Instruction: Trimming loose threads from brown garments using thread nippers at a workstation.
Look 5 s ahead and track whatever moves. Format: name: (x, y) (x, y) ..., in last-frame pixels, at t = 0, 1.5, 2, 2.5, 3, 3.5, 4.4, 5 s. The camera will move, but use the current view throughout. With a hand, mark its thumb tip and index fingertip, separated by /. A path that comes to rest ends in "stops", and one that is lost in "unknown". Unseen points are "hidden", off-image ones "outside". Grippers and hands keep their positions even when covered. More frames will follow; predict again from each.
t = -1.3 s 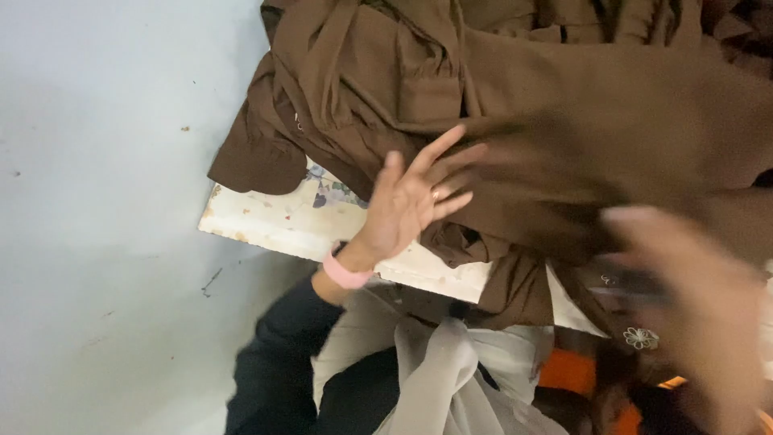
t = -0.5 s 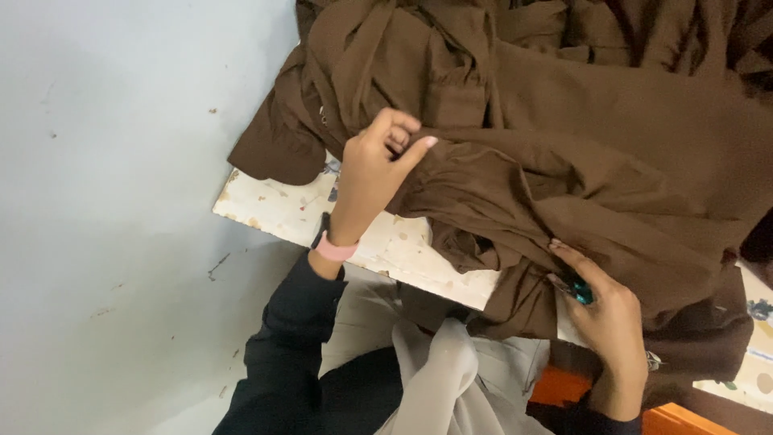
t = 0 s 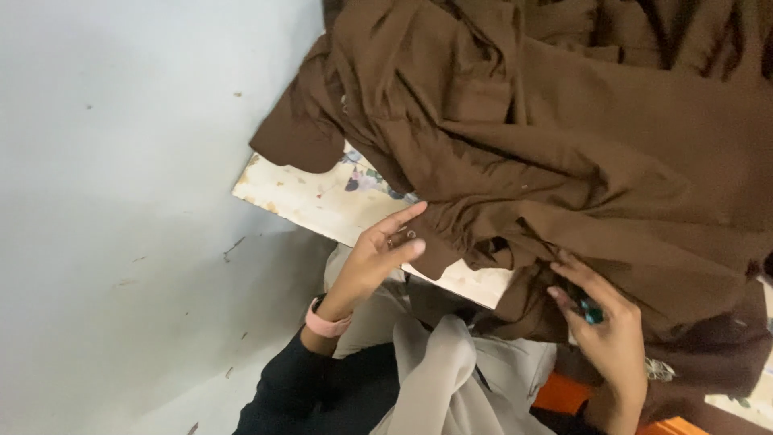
teal thread nippers: (588, 308) (506, 300) (510, 281) (514, 283) (518, 289) (532, 361) (507, 287) (517, 310)
left hand: (423, 244)/(424, 203) (457, 285)/(437, 215) (451, 259)/(428, 200) (464, 283)/(436, 213) (472, 286)/(447, 233) (436, 263)/(437, 274) (453, 279)/(454, 288) (465, 286)/(464, 297)
right hand: (552, 296)/(551, 271) (501, 296)/(475, 269) (485, 280)/(511, 271) (491, 271)/(514, 275) (475, 278)/(472, 265) (486, 363)/(485, 349) (484, 281)/(493, 275) (472, 279)/(474, 277)

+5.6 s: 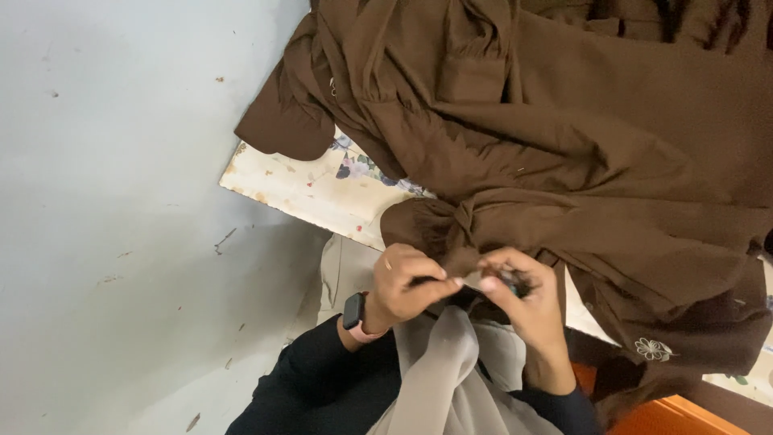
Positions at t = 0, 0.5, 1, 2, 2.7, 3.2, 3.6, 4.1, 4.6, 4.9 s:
teal thread nippers: (512, 283) (552, 288) (562, 288) (509, 354) (500, 284) (517, 296) (516, 293) (519, 296) (511, 295) (511, 295)
left hand: (457, 278)/(451, 285) (444, 256)/(464, 256) (428, 227)/(424, 201) (445, 255)/(483, 242) (450, 266)/(464, 224) (472, 271)/(480, 254) (476, 279)/(477, 264) (467, 276)/(464, 275) (468, 283)/(477, 283) (471, 283)/(471, 288)
right hand: (475, 277)/(479, 268) (513, 274)/(520, 272) (529, 275)/(533, 276) (475, 324)/(473, 320) (497, 284)/(505, 281) (498, 290)/(515, 277) (502, 284)/(512, 279) (502, 294)/(510, 284) stops

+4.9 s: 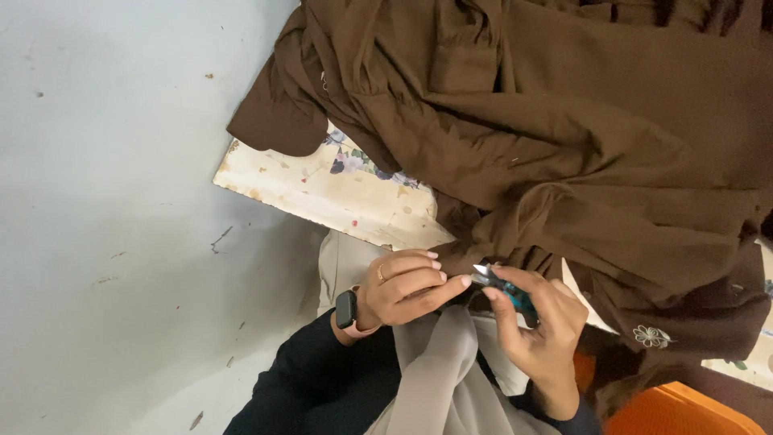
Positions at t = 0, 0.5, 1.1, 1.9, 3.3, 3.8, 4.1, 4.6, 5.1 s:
teal thread nippers: (505, 288) (529, 295) (511, 289) (534, 289) (528, 273) (590, 279) (500, 276) (516, 265) (492, 289)
left hand: (464, 277)/(464, 281) (472, 271)/(477, 269) (466, 280)/(471, 283) (417, 259)/(433, 273) (468, 266)/(470, 231) (459, 254)/(448, 238) (468, 258)/(455, 221) (421, 274)/(408, 255) (413, 257)/(406, 228)
right hand: (491, 288)/(498, 275) (492, 282)/(497, 283) (491, 287)/(501, 277) (504, 276)/(532, 268) (499, 261)/(496, 257) (565, 242)/(574, 249) (458, 268)/(466, 256) (468, 254)/(488, 247) (452, 285)/(445, 291)

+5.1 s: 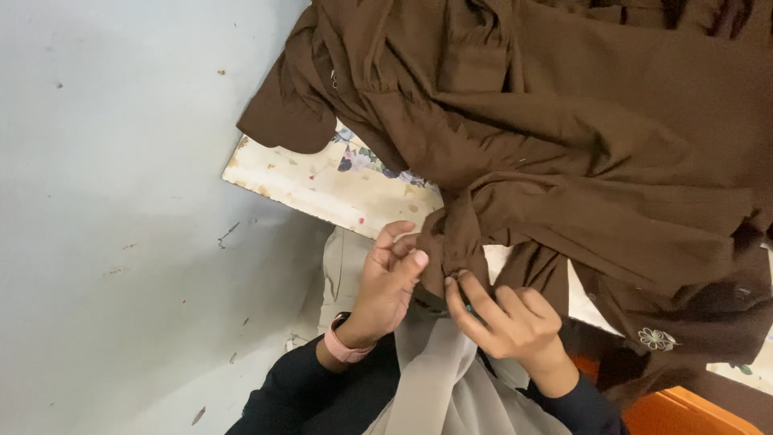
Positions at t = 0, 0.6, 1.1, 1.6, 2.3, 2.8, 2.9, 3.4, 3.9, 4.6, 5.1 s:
teal thread nippers: (500, 289) (468, 320) (502, 309) (456, 314) (461, 309) (465, 306) (465, 306) (515, 289) (516, 265) (504, 270) (502, 249)
left hand: (421, 256)/(415, 226) (442, 258)/(432, 266) (460, 260)/(470, 249) (464, 266)/(463, 262) (453, 280)/(455, 274) (436, 282)/(445, 282) (432, 281)/(442, 281) (429, 251)/(434, 251) (431, 258)/(437, 252) (433, 258)/(440, 253) (412, 223)/(414, 211)
right hand: (462, 283)/(454, 289) (480, 285)/(470, 281) (462, 289)/(460, 289) (466, 286)/(462, 285) (479, 288)/(482, 287) (492, 282)/(458, 266) (478, 293)/(455, 267) (479, 270)/(495, 246) (495, 262)/(521, 258) (479, 263)/(514, 263) (464, 245)/(486, 204)

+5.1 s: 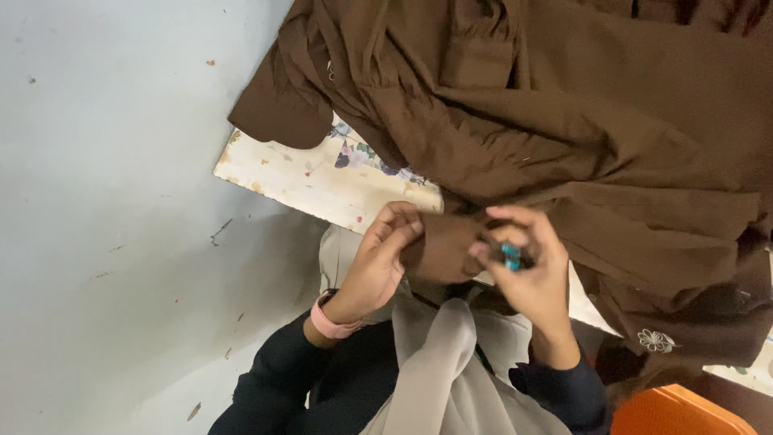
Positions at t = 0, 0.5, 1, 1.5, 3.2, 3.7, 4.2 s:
teal thread nippers: (507, 255) (526, 219) (496, 257) (535, 246) hidden hidden outside
brown dress with embroidered flowers: (603, 163) (605, 165) (608, 166) (610, 166) (627, 163) (627, 143) (625, 138)
left hand: (414, 225)/(416, 212) (413, 220)/(417, 237) (450, 251)/(433, 258) (426, 218)/(436, 211) (376, 144)/(404, 91) outside (432, 38)/outside
right hand: (468, 249)/(492, 208) (496, 197)/(500, 188) (466, 238)/(466, 243) (511, 244)/(539, 225) unknown

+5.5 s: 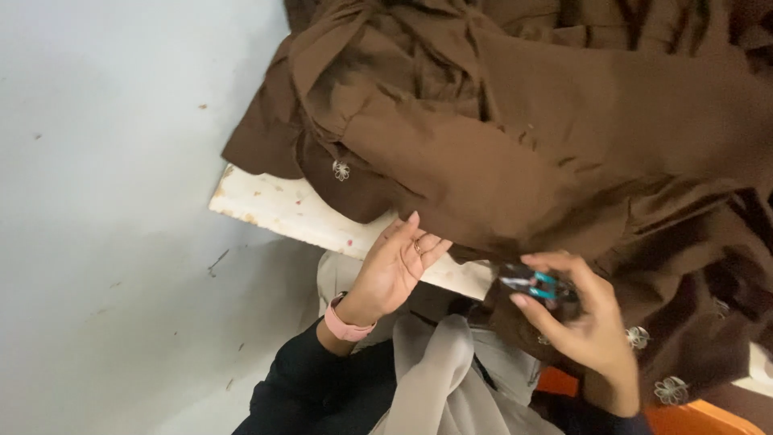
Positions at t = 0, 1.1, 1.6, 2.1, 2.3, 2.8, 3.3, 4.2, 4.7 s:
teal thread nippers: (535, 285) (474, 265) (504, 266) (551, 265) (561, 270) (509, 274) (502, 282) (520, 258) (507, 279)
brown dress with embroidered flowers: (562, 169) (538, 177) (541, 175) (541, 175) (541, 175) (544, 175) (542, 174) (577, 186) (570, 194)
left hand: (413, 217)/(404, 240) (415, 237)/(419, 249) (459, 356)/(482, 271) outside outside (458, 284)/(469, 251) (453, 274)/(466, 247) (460, 189)/(445, 148) (465, 250)/(472, 229)
right hand: (517, 299)/(533, 268) (460, 265)/(468, 253) (490, 263)/(504, 250) (535, 261)/(560, 246) (545, 265)/(569, 252) (496, 274)/(511, 263) (492, 280)/(499, 269) (488, 269)/(523, 239) (490, 280)/(505, 270)

